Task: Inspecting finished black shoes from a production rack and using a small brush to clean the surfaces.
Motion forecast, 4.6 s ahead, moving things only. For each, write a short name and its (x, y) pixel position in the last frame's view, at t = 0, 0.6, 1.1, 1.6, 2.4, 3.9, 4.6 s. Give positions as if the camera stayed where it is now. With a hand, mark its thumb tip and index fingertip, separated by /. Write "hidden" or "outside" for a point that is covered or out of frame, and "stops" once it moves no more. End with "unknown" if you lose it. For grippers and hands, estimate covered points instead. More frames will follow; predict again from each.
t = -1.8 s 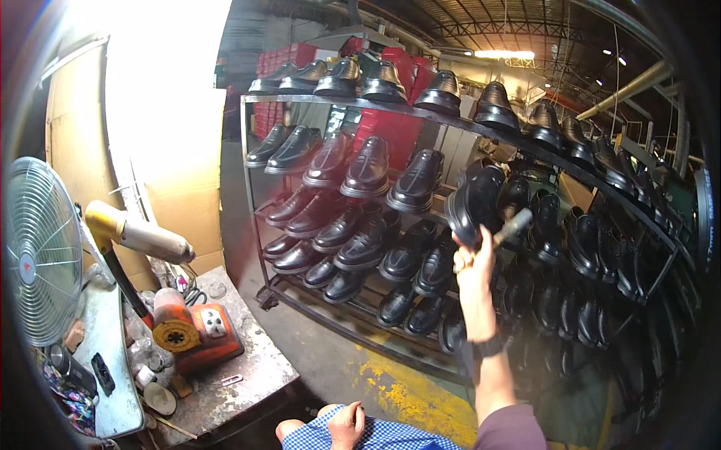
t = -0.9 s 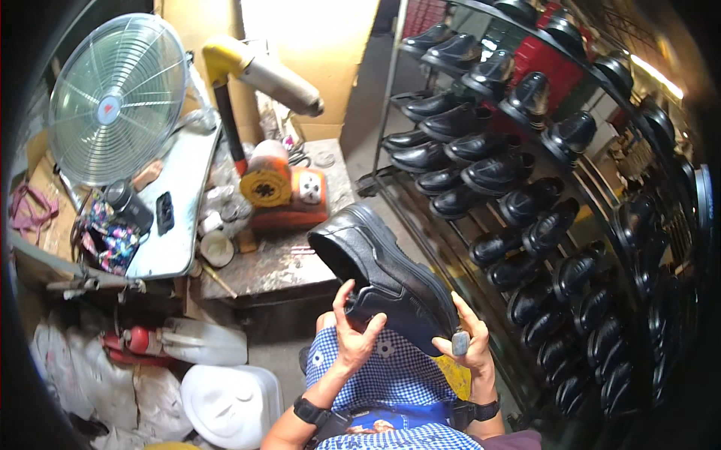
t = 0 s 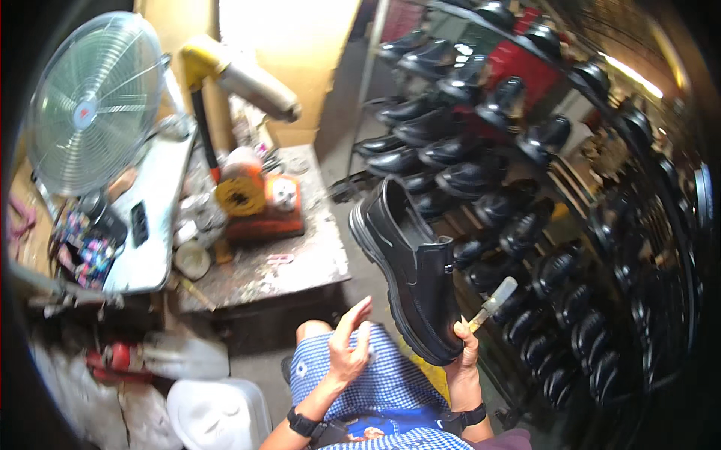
small wooden-handled brush: (492, 304) (610, 252) (600, 272) (582, 293) (505, 313) (349, 340) (357, 355)
black leather slip-on shoe: (410, 270) (590, 190) (587, 198) (566, 218) (411, 269) (338, 325) (344, 318)
left hand: (369, 326)/(365, 302) (394, 345)/(398, 339) (394, 348)/(397, 342) (389, 345)/(395, 341) (386, 312)/(384, 302) (345, 359)/(313, 331) (352, 363)/(318, 335)
right hand: (458, 324)/(444, 305) (580, 225)/(599, 234) (592, 251)/(579, 251) (565, 286)/(549, 273) (465, 328)/(451, 299) (380, 352)/(366, 339) (383, 368)/(372, 354)

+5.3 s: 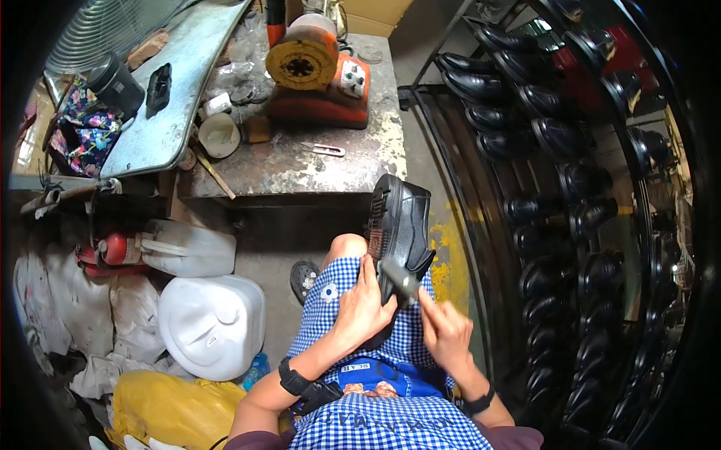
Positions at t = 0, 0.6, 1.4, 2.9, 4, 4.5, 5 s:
small wooden-handled brush: (404, 281) (405, 297) (399, 268) (405, 288) (447, 288) hidden hidden
black leather slip-on shoe: (399, 242) (397, 240) (395, 243) (396, 243) (374, 244) (406, 234) (427, 236)
left hand: (393, 296)/(363, 253) (391, 298)/(359, 256) (393, 297)/(361, 254) (394, 297)/(361, 255) (380, 291)/(362, 254) (379, 267)/(382, 249) (397, 270)/(393, 251)
right hand: (426, 311)/(422, 291) (422, 327)/(422, 307) (415, 299)/(415, 278) (430, 325)/(423, 300) (432, 296)/(420, 287) (429, 315)/(406, 294) (437, 321)/(417, 296)

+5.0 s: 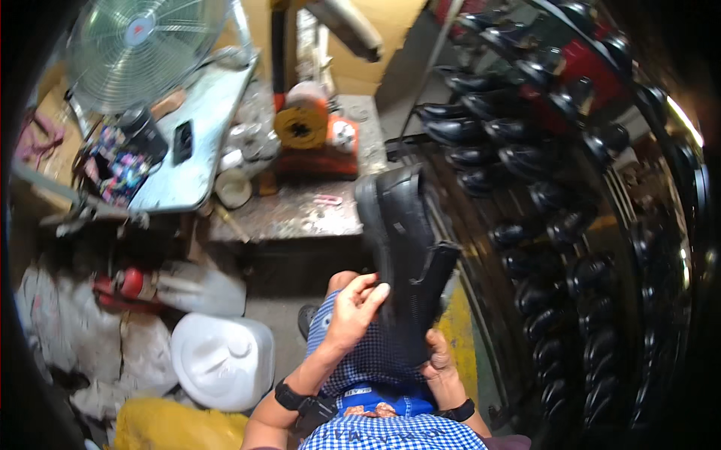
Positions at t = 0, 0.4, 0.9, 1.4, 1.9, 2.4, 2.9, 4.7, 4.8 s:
small wooden-handled brush: hidden hidden (657, 246) (650, 263) (632, 316) (559, 320) (479, 318) (652, 302) (651, 311)
black leather slip-on shoe: (408, 261) (548, 245) (639, 200) (625, 180) stops
black leather slip-on shoe: hidden (659, 236) (659, 236) (659, 236) (655, 251) (538, 267) (473, 299) (648, 228) (648, 228)
left hand: (383, 289)/(380, 276) (409, 305)/(414, 288) (440, 332)/(445, 325) (435, 331)/(440, 322) (432, 330)/(436, 322) (402, 268)/(406, 263) (362, 245)/(378, 237) (436, 318)/(440, 312) (436, 318)/(440, 311)
right hand: (427, 333)/(408, 316) (528, 333)/(531, 305) (632, 227)/(646, 241) (642, 246)/(639, 257) (628, 302)/(618, 283) (521, 337)/(527, 303) (467, 343)/(484, 303) (644, 280)/(644, 287) (646, 287)/(645, 296)

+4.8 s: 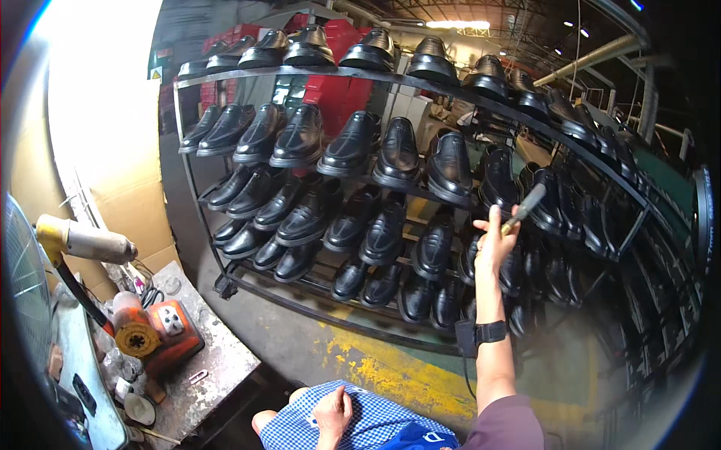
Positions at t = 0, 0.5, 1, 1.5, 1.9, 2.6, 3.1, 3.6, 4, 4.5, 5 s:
small wooden-handled brush: (524, 209) (548, 233) (495, 294) (469, 331) (528, 284) (583, 228) (578, 269) (529, 297) (472, 322) (517, 310) (597, 287)
black leather slip-on shoe: (498, 179) (507, 193) (451, 243) (382, 265) (492, 222) (504, 183) stops
black leather slip-on shoe: (546, 202) (546, 202) (546, 202) (546, 202) (546, 202) (546, 202) (554, 212) (481, 259) (366, 311) (422, 261) (566, 227)
right hand: (497, 205)/(508, 205) (525, 227)/(507, 228) (464, 325)/(450, 304) (417, 338)/(437, 301) (492, 281)/(498, 273) (564, 223)/(564, 229) (562, 256)/(548, 256) (490, 331)/(479, 315) (431, 356)/(425, 325) (469, 326)/(473, 299) (568, 276)/(575, 271)

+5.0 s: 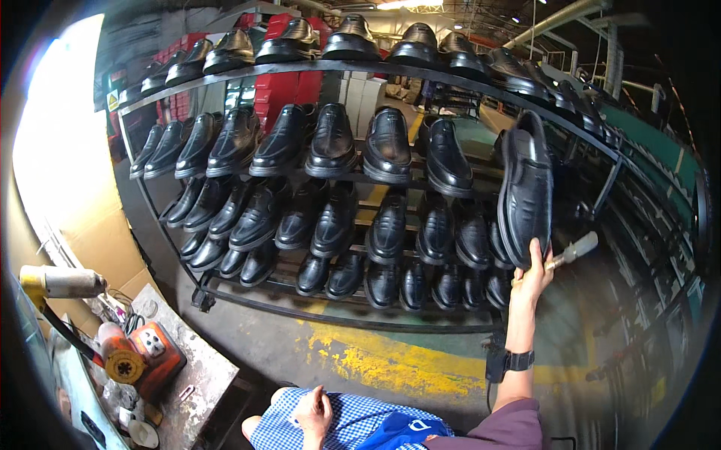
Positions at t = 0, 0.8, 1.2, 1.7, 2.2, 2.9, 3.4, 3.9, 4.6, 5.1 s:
small wooden-handled brush: (571, 251) (558, 185) (563, 188) hidden hidden (479, 312) (493, 290) (564, 269) (569, 191) (592, 213)
black leather slip-on shoe: (525, 191) (486, 164) stops
black leather slip-on shoe: (523, 170) (523, 170) (527, 174) (547, 201) (494, 214) (352, 271) (448, 215) (523, 198) (534, 175) (524, 175)
right hand: (535, 242)/(544, 236) (540, 180)/(538, 194) (543, 188)/(542, 202) (538, 262)/(526, 248) (487, 296)/(466, 293) (422, 324)/(437, 285) (465, 296)/(453, 293) (531, 254)/(534, 249) (544, 192)/(545, 201) (581, 201)/(571, 217)

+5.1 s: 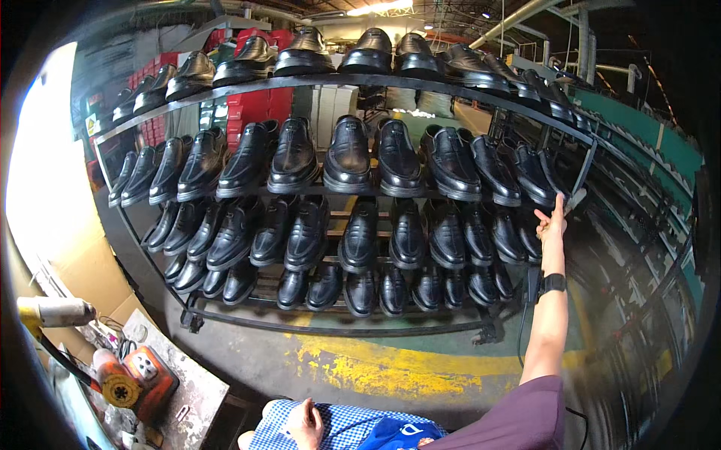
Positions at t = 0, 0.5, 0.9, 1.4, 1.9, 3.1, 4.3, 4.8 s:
small wooden-handled brush: (573, 201) (572, 212) (571, 277) (452, 268) (377, 315) (399, 312) (575, 207) (582, 208)
black leather slip-on shoe: (533, 174) (539, 180) (552, 196) (307, 295) (270, 359) (282, 342) (528, 175) (528, 175)
left hand: (314, 408)/(311, 401) (316, 407)/(312, 401) (319, 409)/(315, 402) (322, 408)/(316, 401) (320, 407)/(316, 401) (279, 406)/(269, 392) (316, 405)/(310, 399) (313, 407)/(309, 401)
right hand: (560, 191)/(551, 207) (548, 199)/(544, 207) (554, 261)/(535, 255) (424, 291)/(414, 292) (352, 346)/(352, 344) (368, 345)/(367, 343) (564, 199)/(550, 210) (571, 191)/(561, 202)

